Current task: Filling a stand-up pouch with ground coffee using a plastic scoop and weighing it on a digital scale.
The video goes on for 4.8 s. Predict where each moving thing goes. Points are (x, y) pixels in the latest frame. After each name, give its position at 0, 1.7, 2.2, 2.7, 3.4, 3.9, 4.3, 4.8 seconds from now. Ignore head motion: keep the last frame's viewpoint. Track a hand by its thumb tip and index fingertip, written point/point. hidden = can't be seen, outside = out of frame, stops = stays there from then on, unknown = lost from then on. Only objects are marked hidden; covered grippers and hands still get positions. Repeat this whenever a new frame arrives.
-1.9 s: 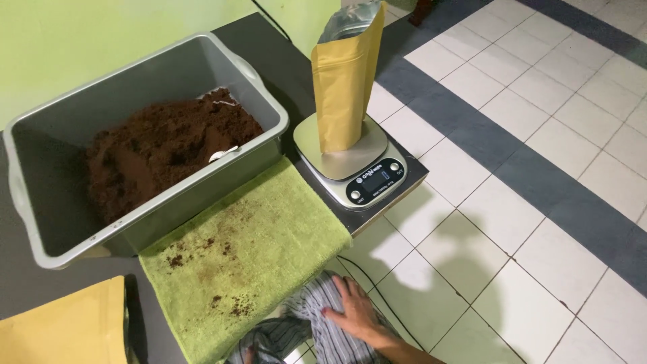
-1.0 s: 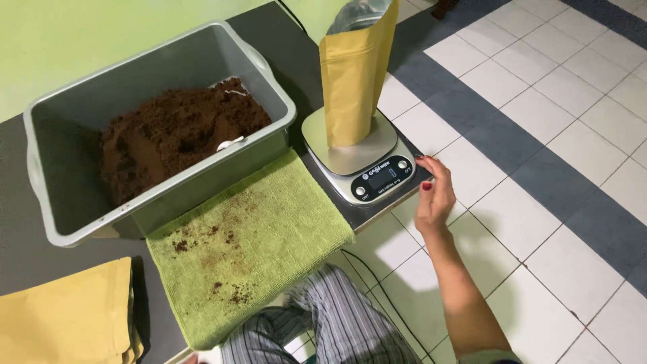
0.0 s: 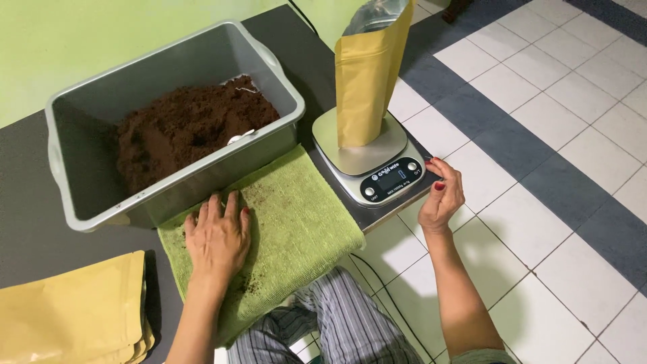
left hand: (244, 210)/(234, 197) (188, 280)/(194, 317) unknown
right hand: (440, 185)/(433, 161) (425, 194)/(420, 164) (419, 194)/(410, 166) (418, 192)/(410, 165) (418, 193)/(409, 166) (417, 192)/(409, 165) (420, 194)/(412, 164) (419, 195)/(418, 164)

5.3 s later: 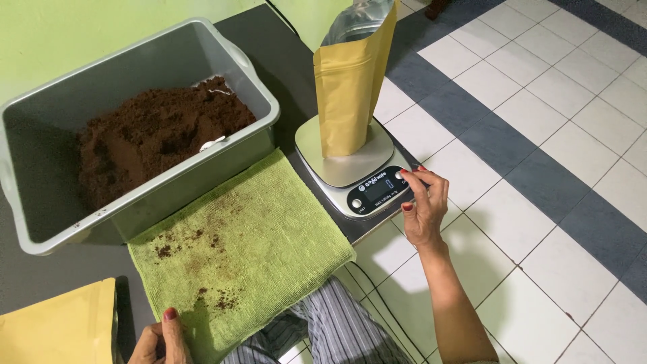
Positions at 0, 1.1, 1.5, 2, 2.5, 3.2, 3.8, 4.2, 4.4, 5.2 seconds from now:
right hand: (410, 206)/(402, 173) (407, 205)/(399, 175) (407, 210)/(403, 173) (409, 208)/(415, 169) (411, 205)/(412, 172) (409, 206)/(405, 172) (407, 206)/(399, 174) (408, 204)/(400, 175) (406, 203)/(400, 174) (407, 209)/(408, 171)

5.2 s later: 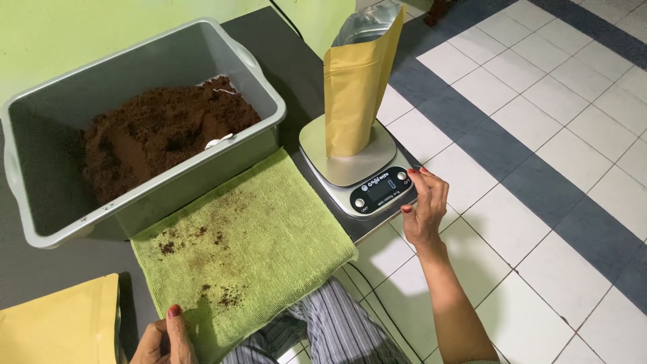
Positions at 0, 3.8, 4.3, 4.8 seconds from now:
right hand: (409, 211)/(409, 173) (312, 325)/(310, 299) stops

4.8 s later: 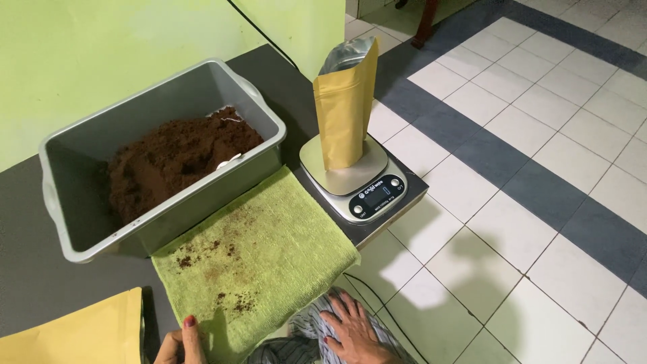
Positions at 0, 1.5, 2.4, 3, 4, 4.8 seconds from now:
right hand: (324, 339)/(321, 312) (399, 215)/(401, 186) (396, 207)/(399, 179) (423, 210)/(412, 181) (420, 216)/(393, 184) (417, 212)/(390, 183)

